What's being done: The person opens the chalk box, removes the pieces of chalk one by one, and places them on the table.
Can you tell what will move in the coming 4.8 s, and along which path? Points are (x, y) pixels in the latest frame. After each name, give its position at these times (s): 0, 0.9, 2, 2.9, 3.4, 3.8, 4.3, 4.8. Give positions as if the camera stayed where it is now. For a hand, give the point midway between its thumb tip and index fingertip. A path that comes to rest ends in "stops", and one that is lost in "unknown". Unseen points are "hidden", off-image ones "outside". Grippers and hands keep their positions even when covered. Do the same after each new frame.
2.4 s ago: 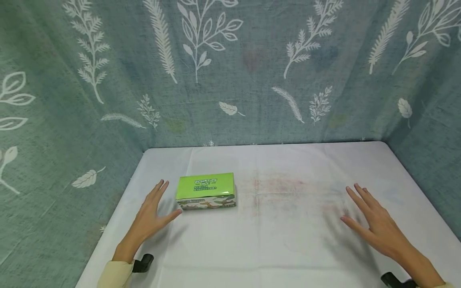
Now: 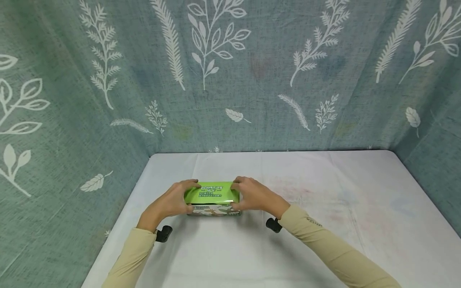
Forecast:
left hand: (188, 196) (188, 196) (183, 192) (174, 184) (176, 179) (183, 181) (189, 188) (189, 189)
right hand: (223, 198) (223, 197) (222, 193) (228, 185) (225, 185) (219, 190) stops

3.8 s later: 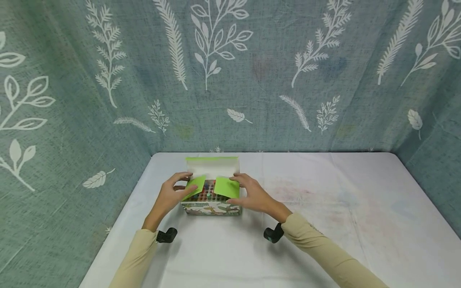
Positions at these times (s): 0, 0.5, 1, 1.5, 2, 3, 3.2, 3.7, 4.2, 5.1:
left hand: (184, 180) (190, 186) (190, 187) (180, 180) (170, 182) (186, 189) stops
right hand: (220, 188) (220, 189) (218, 191) (222, 183) (225, 178) (228, 192) (224, 194) (220, 195) (220, 195) (216, 191)

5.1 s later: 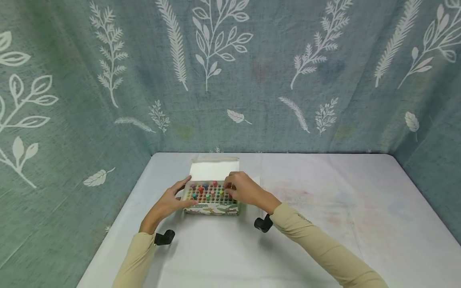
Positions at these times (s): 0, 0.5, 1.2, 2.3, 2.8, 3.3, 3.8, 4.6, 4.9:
red chalk stick: hidden (233, 187) (248, 169) (262, 171) (264, 175) (267, 177) stops
right hand: (216, 190) (224, 180) (247, 167) (261, 169) (263, 172) (264, 175) (265, 177) (262, 172) (255, 169)

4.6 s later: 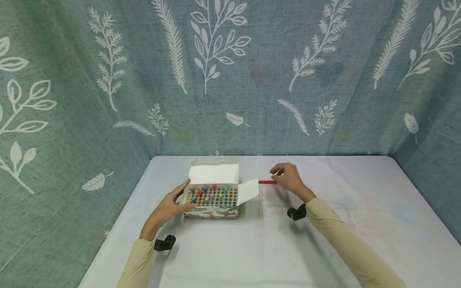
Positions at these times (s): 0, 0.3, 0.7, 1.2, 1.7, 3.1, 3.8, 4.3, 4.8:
green chalk stick: (226, 190) (226, 190) (226, 190) (226, 190) (226, 190) hidden (231, 177) (242, 172) (255, 169)
right hand: (261, 174) (254, 172) (244, 170) (232, 175) (221, 181) (216, 188) (224, 172) (239, 168) (254, 165)

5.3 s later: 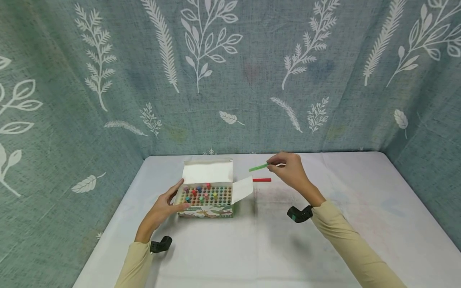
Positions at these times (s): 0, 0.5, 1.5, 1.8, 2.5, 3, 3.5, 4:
green chalk stick: (259, 167) (262, 174) (261, 181) (261, 184) stops
right hand: (258, 164) (261, 171) (258, 180) (258, 181) (260, 184) (258, 178) (249, 170) (237, 173)

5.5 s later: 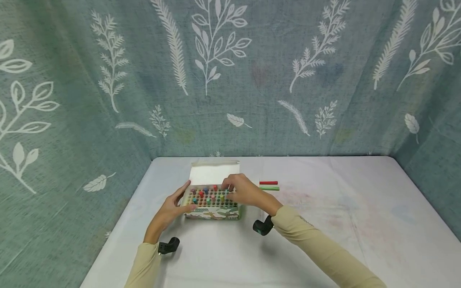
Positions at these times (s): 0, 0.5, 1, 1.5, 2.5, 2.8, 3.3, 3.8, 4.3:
yellow chalk stick: (223, 197) hidden hidden hidden (229, 184) (235, 178) (248, 173) (260, 171) (269, 174)
right hand: (215, 193) (212, 197) (213, 197) (211, 192) (223, 179) (231, 173) (246, 169) (259, 168) (269, 172)

